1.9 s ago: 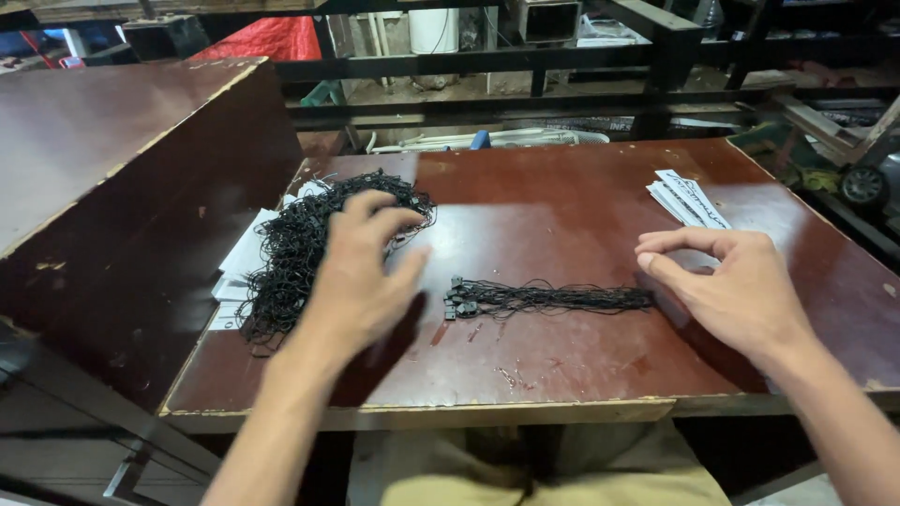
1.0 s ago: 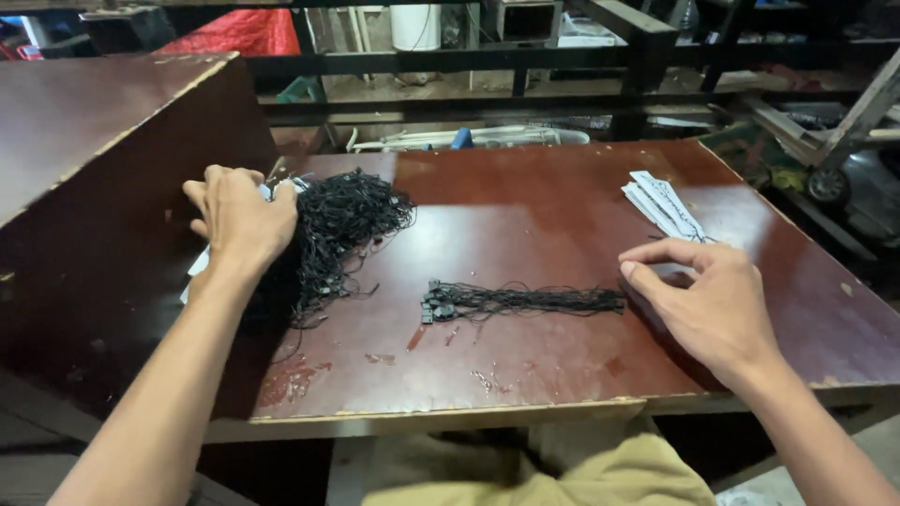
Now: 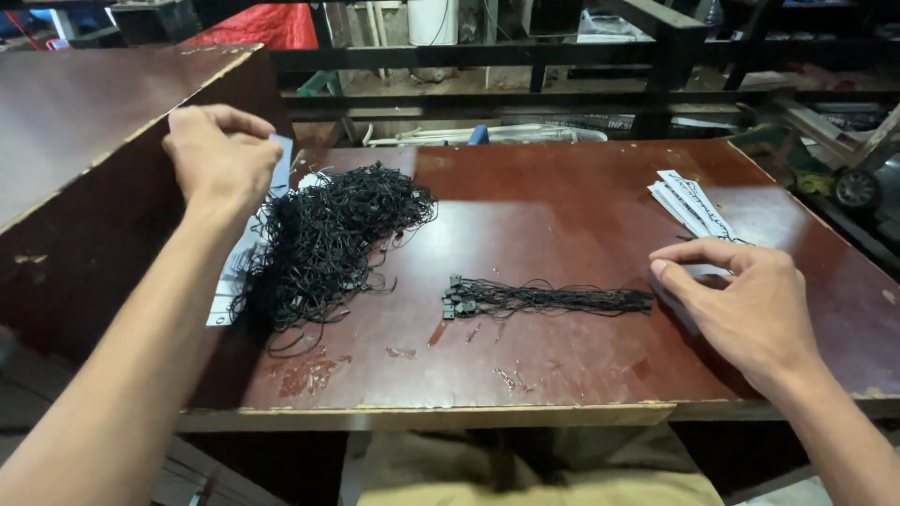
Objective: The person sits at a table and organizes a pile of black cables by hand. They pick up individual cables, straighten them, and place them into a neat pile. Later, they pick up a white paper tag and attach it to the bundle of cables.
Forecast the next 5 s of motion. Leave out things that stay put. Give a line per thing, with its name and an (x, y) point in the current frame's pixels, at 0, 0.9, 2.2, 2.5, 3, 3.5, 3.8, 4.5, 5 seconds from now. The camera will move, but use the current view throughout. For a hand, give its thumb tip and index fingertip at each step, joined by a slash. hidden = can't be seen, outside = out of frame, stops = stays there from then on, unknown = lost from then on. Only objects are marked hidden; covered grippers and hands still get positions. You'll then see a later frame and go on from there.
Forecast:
white printed paper tag: (278, 166) (409, 217) (478, 219) (427, 245) (417, 262) stops
left hand: (271, 149)/(278, 141) (399, 214)/(402, 193) (508, 226)/(509, 192) (464, 259)/(447, 217) (448, 267)/(431, 233) stops
right hand: (660, 264)/(653, 263) (673, 244)/(669, 236) (501, 220)/(497, 201) (598, 232)/(591, 222) (632, 278)/(617, 285) (623, 283)/(622, 293) (621, 289)/(622, 299) (630, 272)/(628, 295) (619, 244)/(617, 256)

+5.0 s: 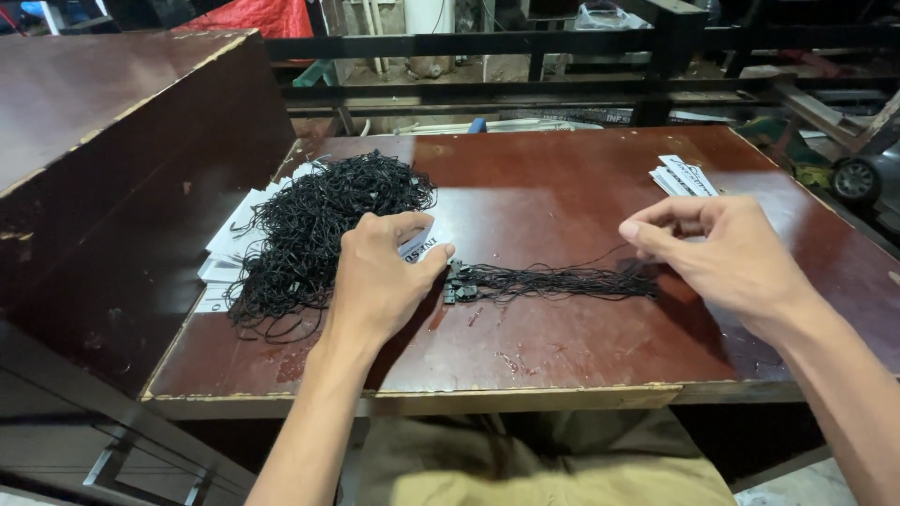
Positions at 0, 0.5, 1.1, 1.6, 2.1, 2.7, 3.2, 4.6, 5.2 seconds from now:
white printed paper tag: (416, 245) (476, 225) (472, 226) (473, 225) (472, 225) (476, 230) (483, 228) (488, 241) (485, 248)
single black cord with plastic seal: (584, 264) (567, 248) (514, 237) (515, 252) (530, 257) (521, 254) (514, 247) (518, 244) (522, 249)
left hand: (450, 249)/(428, 216) (504, 236)/(489, 204) (497, 230)/(472, 196) (500, 232)/(485, 208) (503, 230)/(484, 211) (503, 228)/(487, 210) (509, 225)/(492, 213) (503, 200)/(510, 198) (501, 202)/(512, 191)
right hand: (624, 227)/(622, 240) (564, 213)/(577, 209) (530, 201)/(522, 184) (523, 215)/(506, 198) (538, 214)/(519, 205) (518, 219)/(514, 212) (512, 220)/(516, 190) (518, 218)/(518, 190) (523, 217)/(528, 184)

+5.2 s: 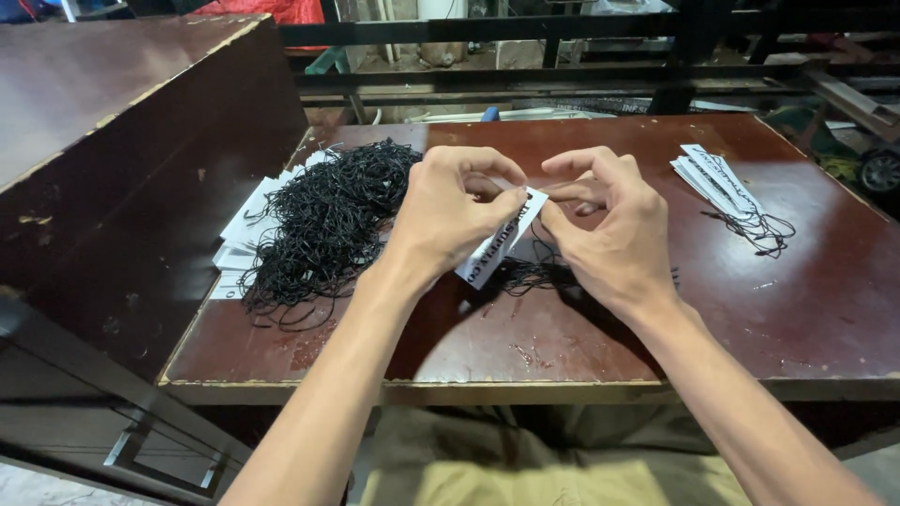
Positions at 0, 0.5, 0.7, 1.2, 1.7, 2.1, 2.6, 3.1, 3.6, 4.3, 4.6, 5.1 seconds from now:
white printed paper tag: (501, 238) (503, 239) (502, 242) (515, 251) (537, 241) (539, 237) (511, 229) (505, 215) (505, 218) (501, 220) (500, 218) (489, 217)
single black cord with plastic seal: (539, 239) (540, 239) (545, 241) (543, 246) (547, 241) (550, 237) (554, 233) (541, 232) (528, 227) (544, 229) (543, 229) (528, 221)
left hand: (518, 190)/(529, 179) (525, 189)/(532, 186) (514, 186)/(524, 187) (520, 179)/(535, 179) (528, 195)/(519, 178) (543, 205)/(541, 211) (539, 197)/(541, 187) (536, 179)/(545, 176) (537, 185)/(541, 183) (542, 191)/(546, 187) (541, 192)/(541, 189) (526, 194)/(524, 195)
right hand: (540, 206)/(547, 171) (536, 204)/(543, 176) (544, 202)/(536, 189) (531, 201)/(537, 186) (546, 188)/(547, 177) (548, 182)/(546, 175) (541, 191)/(542, 184) (541, 191)/(539, 179) (541, 199)/(545, 180) (549, 190)/(548, 174) (554, 185)/(552, 172) (555, 191)/(552, 186)

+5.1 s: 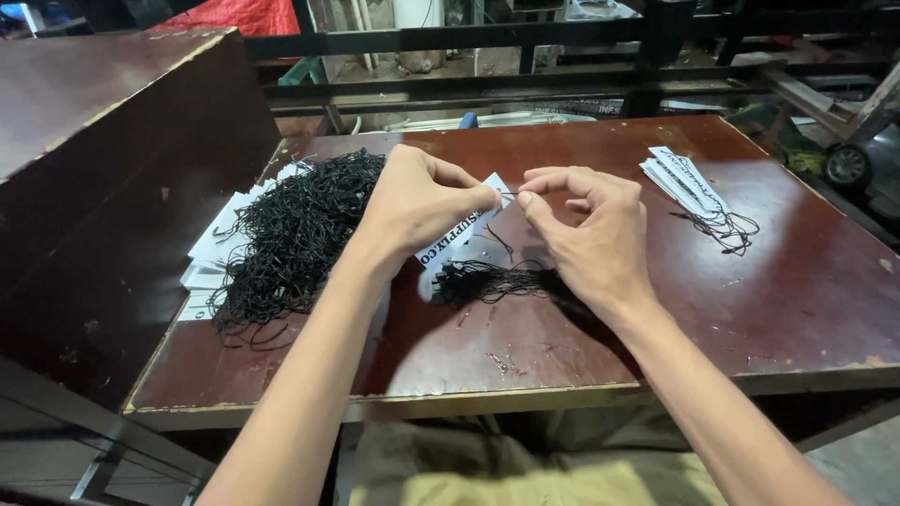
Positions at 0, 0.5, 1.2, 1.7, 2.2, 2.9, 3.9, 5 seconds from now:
white printed paper tag: (460, 226) (446, 226) (417, 236) (409, 237) (403, 238) (408, 257) (401, 236) (452, 221)
single black cord with plastic seal: (499, 229) (494, 213) (480, 191) (499, 196) (522, 203) (524, 219) (516, 211) (476, 230)
left hand: (495, 202)/(494, 203) (476, 205)/(477, 206) (459, 200)/(450, 198) (455, 206)/(448, 200) (433, 216)/(441, 214) (429, 230)/(437, 227) (419, 208)/(433, 211) (454, 188)/(454, 176)
right hand: (524, 198)/(521, 193) (522, 197)/(522, 194) (541, 192)/(547, 190) (580, 198)/(582, 194) (611, 210)/(614, 216) (625, 218)/(621, 223) (614, 215)/(612, 223) (473, 204)/(465, 204)

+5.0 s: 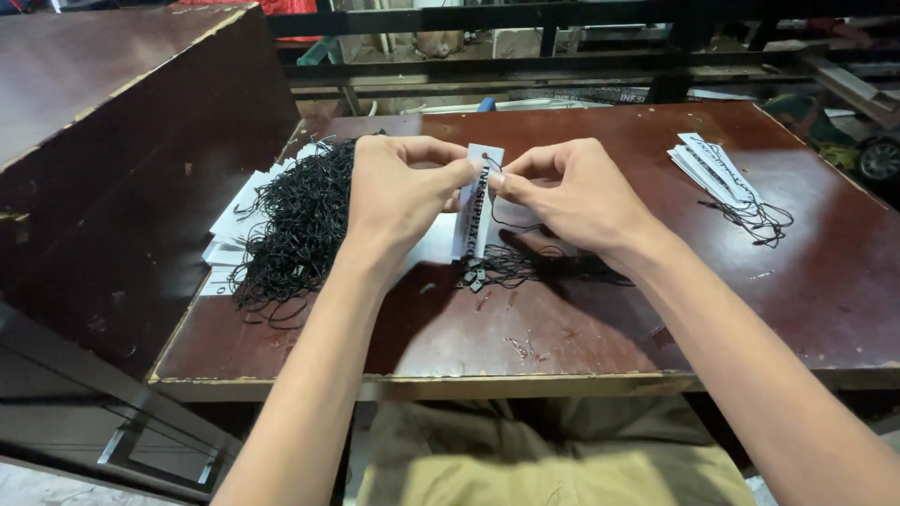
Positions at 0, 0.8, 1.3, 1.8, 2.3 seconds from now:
white printed paper tag: (475, 204) (470, 175) (466, 179) (469, 174) (479, 182)
single black cord with plastic seal: (499, 214) (479, 180) (480, 176) (481, 172) (490, 180)
left hand: (480, 170)/(479, 158) (471, 158)/(462, 155) (452, 162)/(444, 163) (449, 155)/(443, 155) (444, 166)/(432, 162)
right hand: (498, 187)/(488, 187) (492, 192)/(488, 183) (522, 190)/(519, 185) (518, 196)/(512, 189) (531, 195)/(527, 190)

